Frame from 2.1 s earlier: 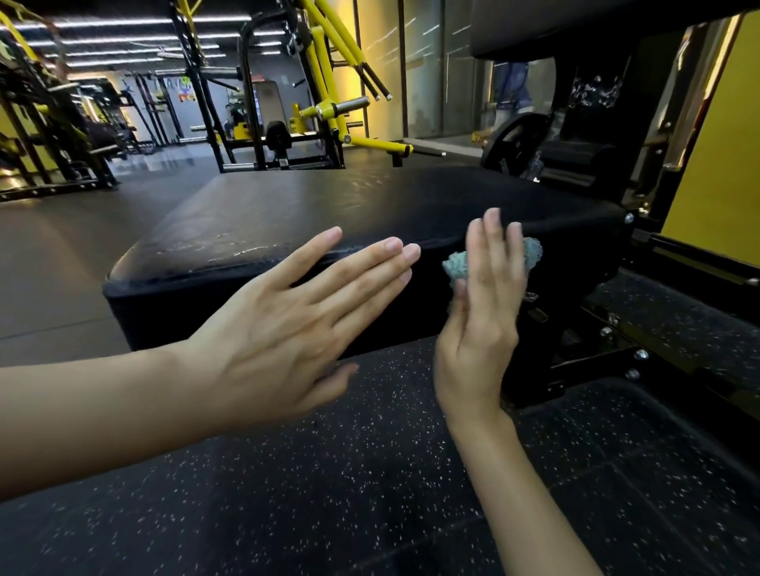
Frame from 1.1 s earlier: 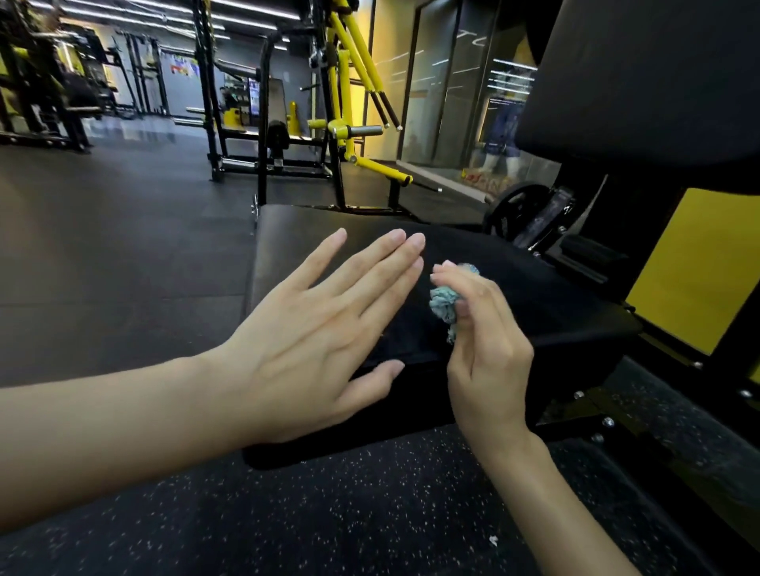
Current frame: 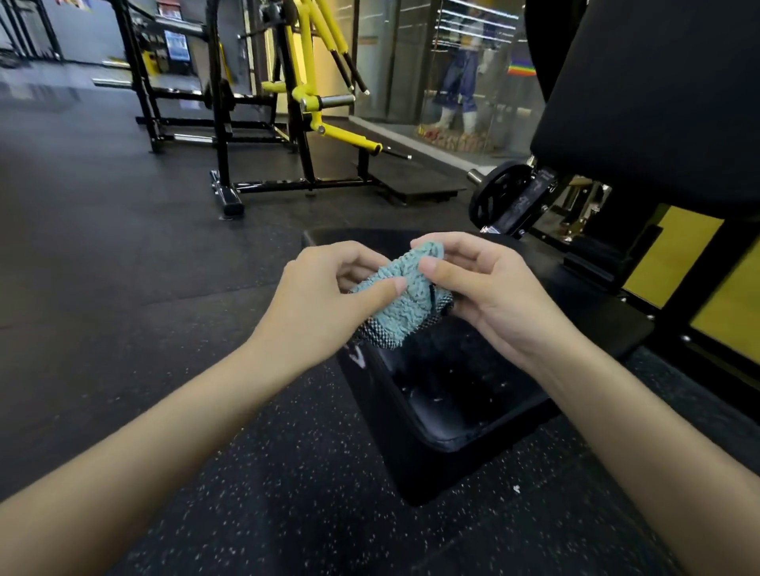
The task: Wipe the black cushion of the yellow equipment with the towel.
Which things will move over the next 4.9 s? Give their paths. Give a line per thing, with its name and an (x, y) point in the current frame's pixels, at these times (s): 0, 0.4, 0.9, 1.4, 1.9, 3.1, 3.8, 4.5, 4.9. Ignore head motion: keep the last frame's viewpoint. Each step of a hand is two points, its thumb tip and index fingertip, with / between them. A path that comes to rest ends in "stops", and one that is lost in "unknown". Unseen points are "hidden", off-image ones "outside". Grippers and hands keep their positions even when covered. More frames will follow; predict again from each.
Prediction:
small teal towel: (403, 298) (340, 317) (343, 365) (363, 395) (358, 351) (353, 389) (332, 365) (334, 373) (332, 354)
left hand: (403, 282)/(400, 275) (353, 317)/(344, 287) (347, 378)/(322, 336) (391, 431)/(361, 379) (368, 364)/(345, 324) (387, 417)/(354, 364) (364, 353)/(329, 325) (370, 370)/(334, 338) (358, 345)/(331, 315)
right hand: (421, 265)/(410, 250) (364, 282)/(343, 261) (394, 365)/(375, 324) (397, 365)/(380, 321) (399, 360)/(375, 321) (402, 363)/(383, 323) (397, 367)/(380, 326) stops

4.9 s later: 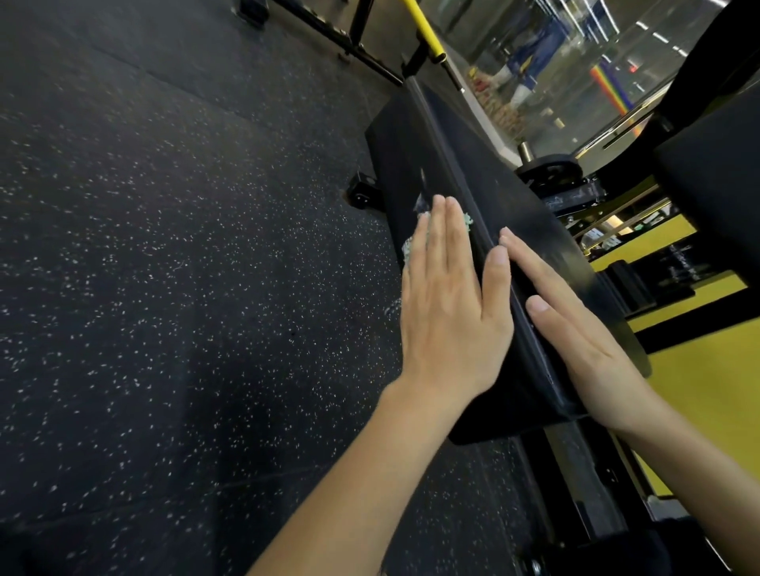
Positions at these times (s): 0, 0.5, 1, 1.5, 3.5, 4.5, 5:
small teal towel: (436, 240) (436, 248) (439, 247) (453, 282) hidden hidden (429, 202)
left hand: (502, 248)/(448, 195) (503, 262)/(451, 204) (501, 263)/(460, 203) (539, 294)/(472, 227) unknown

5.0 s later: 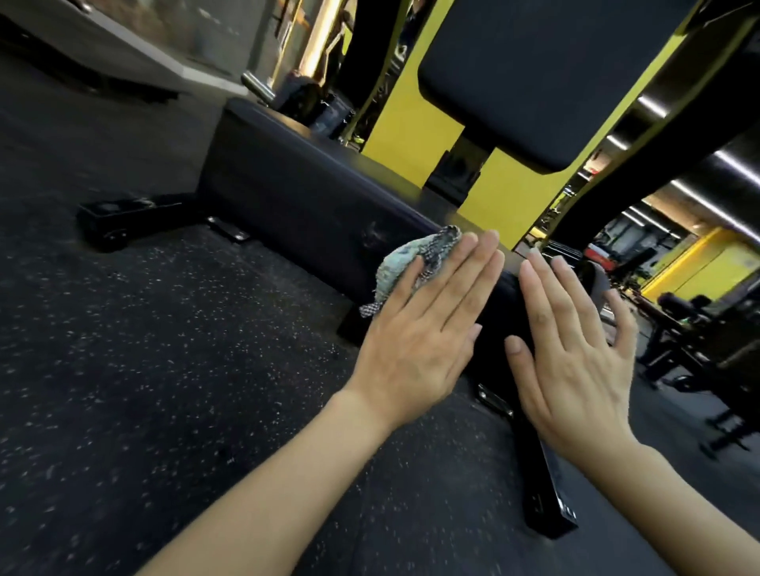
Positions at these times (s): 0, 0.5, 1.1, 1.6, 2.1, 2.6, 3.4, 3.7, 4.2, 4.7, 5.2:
small teal towel: (411, 265) (402, 222) (463, 264) (425, 235) (323, 163) (439, 272) (397, 251) (354, 210) (391, 262) (248, 148) (322, 189)
left hand: (472, 314)/(488, 246) (447, 274)/(440, 205) (472, 307)/(506, 261) (426, 280)/(459, 230) (305, 219)/(347, 137) (422, 303)/(475, 271) (383, 291)/(427, 253) (331, 250)/(379, 209) (372, 301)/(422, 262) (231, 216)/(259, 127) (310, 248)/(353, 186)
right hand: (517, 324)/(533, 258) (521, 322)/(531, 261) (534, 323)/(533, 265) (529, 326)/(528, 266) (503, 344)/(523, 277) (497, 339)/(521, 272) (470, 345)/(459, 281) (457, 349)/(453, 282) (445, 355)/(448, 281) stops

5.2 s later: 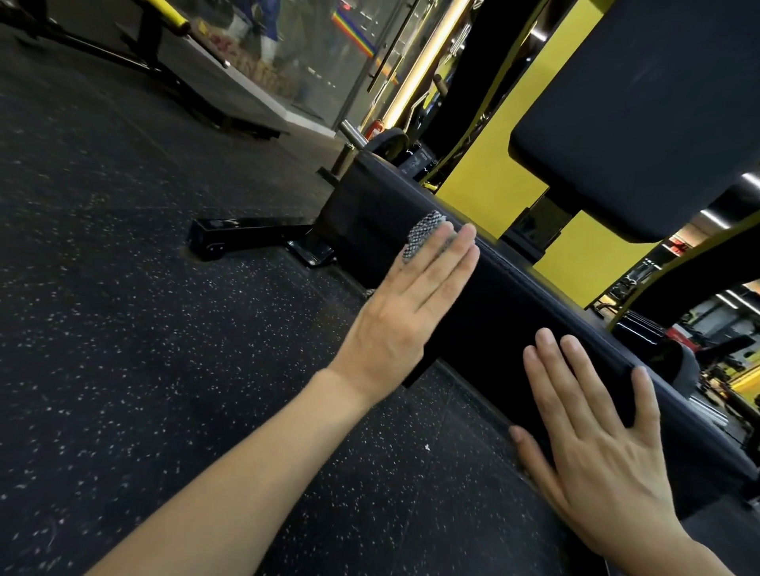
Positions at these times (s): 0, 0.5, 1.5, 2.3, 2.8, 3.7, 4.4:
small teal towel: (429, 239) (369, 183) (454, 250) (485, 288) (411, 218) (358, 175) (358, 173)
left hand: (406, 290)/(460, 240) (347, 231)/(375, 157) (422, 290)/(481, 252) (459, 334)/(516, 284) (381, 259)/(425, 189) (348, 212)/(334, 135) (336, 191)/(356, 151)
right hand: (521, 417)/(538, 341) (519, 417)/(538, 341) (513, 418)/(538, 341) (511, 416)/(537, 340) (540, 403)/(537, 316) (486, 327)/(443, 250) (403, 178)/(385, 164)

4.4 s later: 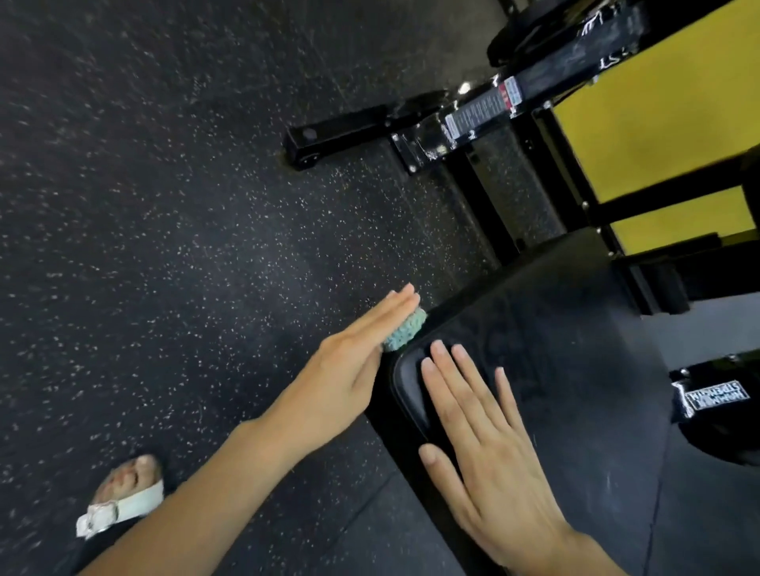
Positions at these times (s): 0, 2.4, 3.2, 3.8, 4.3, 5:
small teal towel: (405, 329) hidden hidden (428, 304) (416, 307) (448, 310)

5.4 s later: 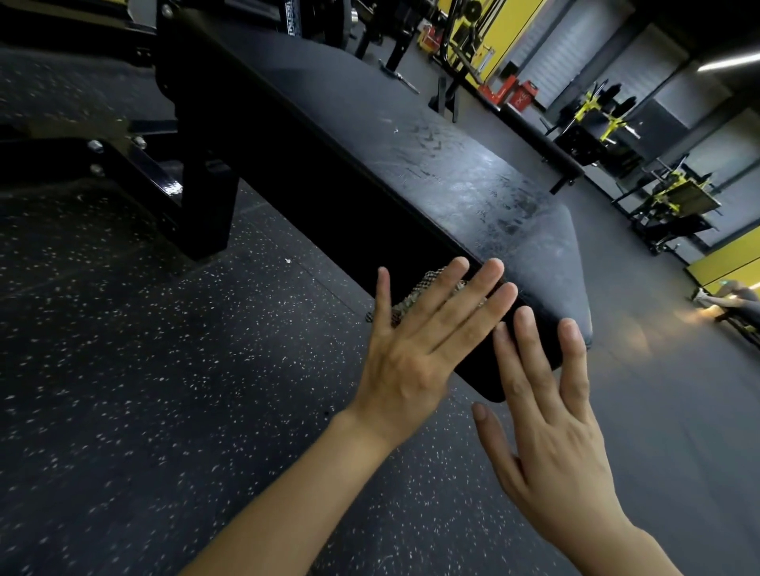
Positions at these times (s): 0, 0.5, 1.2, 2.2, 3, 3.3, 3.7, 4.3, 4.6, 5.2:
small teal towel: (425, 297) (382, 228) (420, 262) (387, 239) (375, 212) (343, 195) (274, 138) (287, 160) (294, 172) (256, 131)
left hand: (463, 313)/(490, 270) (380, 252)/(397, 189) (395, 273)/(431, 219) (356, 259)/(386, 185) (375, 233)/(400, 180) (338, 211)/(346, 136) (275, 165)/(251, 68) (294, 203)/(283, 123) (282, 188)/(283, 119) (258, 161)/(226, 79)
right hand: (480, 397)/(509, 320) (483, 395)/(507, 320) (480, 394)/(496, 311) (467, 363)/(459, 282) (460, 359)/(461, 279) (460, 365)/(453, 281) (410, 341)/(396, 252) (377, 295)/(356, 207) (369, 287)/(350, 193) (347, 251)/(321, 164)

